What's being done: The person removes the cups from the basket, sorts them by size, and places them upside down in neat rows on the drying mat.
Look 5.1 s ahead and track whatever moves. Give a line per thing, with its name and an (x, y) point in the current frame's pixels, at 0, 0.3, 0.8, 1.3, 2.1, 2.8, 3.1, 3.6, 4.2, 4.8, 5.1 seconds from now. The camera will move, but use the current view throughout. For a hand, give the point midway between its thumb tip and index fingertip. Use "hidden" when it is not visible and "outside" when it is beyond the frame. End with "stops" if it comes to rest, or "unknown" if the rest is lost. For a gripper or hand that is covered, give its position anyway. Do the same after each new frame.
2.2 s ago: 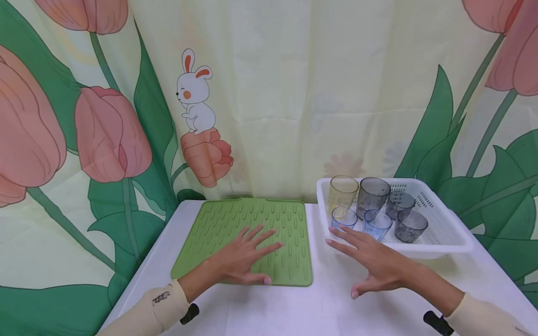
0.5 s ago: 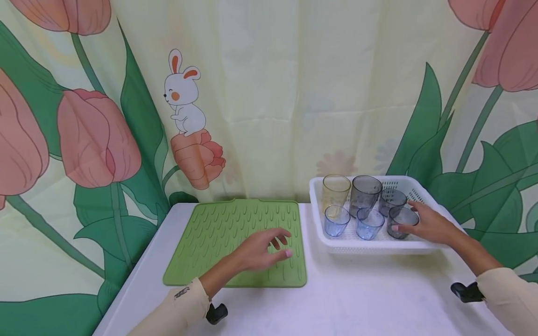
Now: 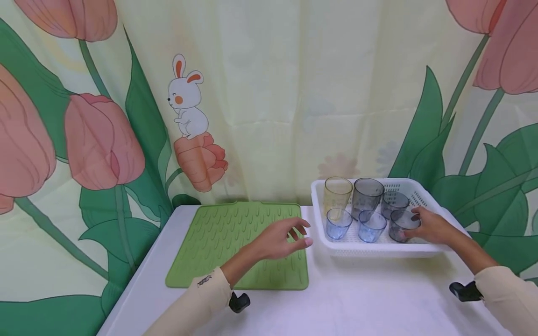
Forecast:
small gray translucent cup: (403, 225) (403, 227) (402, 214) (368, 226) (331, 248) (322, 253) (319, 255) (318, 248) (313, 242) (308, 242) (305, 241)
left hand: (315, 237) (321, 236) (323, 226) (328, 226) (333, 246) (325, 250) (323, 252) (320, 243) (311, 239) (303, 240) (300, 243)
right hand: (411, 224) (409, 226) (408, 214) (374, 223) (337, 249) (327, 255) (322, 256) (313, 260) (317, 255) (319, 250) (319, 244)

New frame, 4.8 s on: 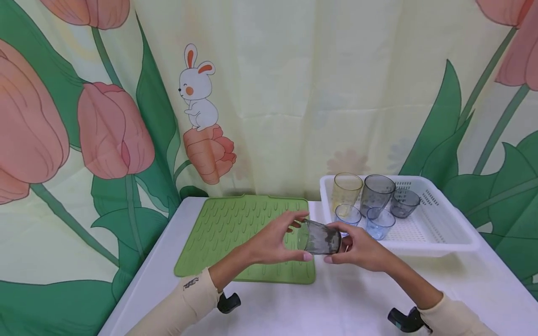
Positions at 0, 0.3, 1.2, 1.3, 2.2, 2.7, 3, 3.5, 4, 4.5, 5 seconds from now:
small gray translucent cup: (319, 238) (316, 237) (306, 239) (306, 237) (281, 220) (264, 207) (256, 203) (238, 199) (231, 198) (220, 196) (215, 198)
left hand: (313, 235) (310, 239) (295, 246) (286, 245) (211, 255) (201, 264) stops
right hand: (329, 246) (329, 240) (314, 235) (314, 232) (286, 213) (266, 201) (257, 197) (239, 195) (233, 195) (223, 193) (218, 194)

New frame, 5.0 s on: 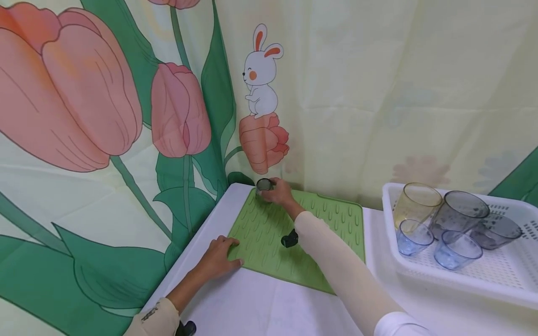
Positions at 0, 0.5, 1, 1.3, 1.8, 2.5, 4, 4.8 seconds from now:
left hand: (243, 254) (243, 254) (243, 255) (244, 255) (244, 256) (246, 256) (333, 238) (358, 230)
right hand: (267, 187) (269, 187) (271, 187) (276, 187) (293, 185) (331, 212) (439, 242) (474, 243)

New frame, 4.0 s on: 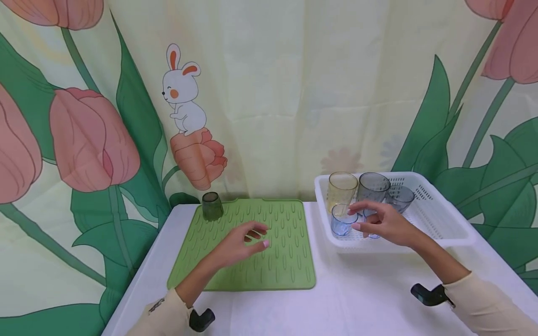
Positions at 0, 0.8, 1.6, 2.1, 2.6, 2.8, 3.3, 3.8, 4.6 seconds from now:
small blue translucent cup: (373, 225) (373, 225) (374, 222) (377, 211) (355, 215) (341, 227) (325, 235) (322, 236) (317, 232)
left hand: (272, 237) (292, 225) (302, 222) (306, 219) (315, 217) (323, 223) (326, 234) (323, 233) (315, 230)
right hand: (357, 220) (386, 214) (380, 220) (384, 210) (362, 216) (348, 226) (332, 236) (326, 243) (324, 247)

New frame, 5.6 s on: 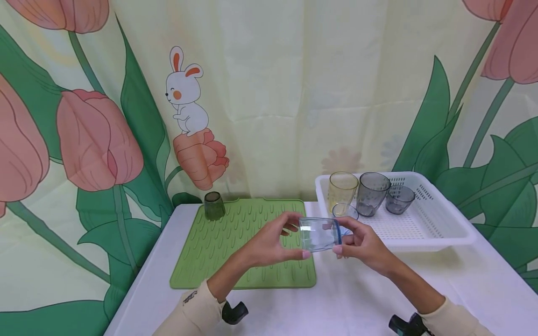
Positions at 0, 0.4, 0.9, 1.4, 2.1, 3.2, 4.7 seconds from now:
small blue translucent cup: (320, 234) (314, 232) (303, 232) (288, 220) (267, 210) (247, 206) (238, 201)
left hand: (310, 236) (307, 237) (299, 239) (280, 243) (244, 261) (207, 269) (201, 273)
right hand: (335, 237) (331, 231) (315, 226) (297, 212) (270, 202) (249, 199) (240, 196)

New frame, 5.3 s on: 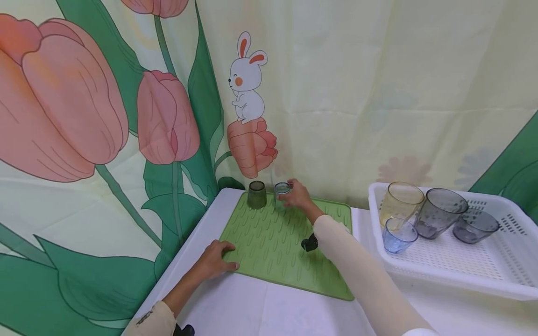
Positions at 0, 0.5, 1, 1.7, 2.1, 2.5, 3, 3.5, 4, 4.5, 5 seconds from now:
left hand: (238, 259) (238, 259) (238, 260) (241, 258) (244, 255) (257, 249) (284, 245) (300, 241) (317, 237) (325, 237) (329, 237)
right hand: (285, 190) (284, 192) (293, 189) (308, 199) (322, 214) (339, 225) (370, 234) (406, 228) (418, 231) (407, 237) (409, 239)

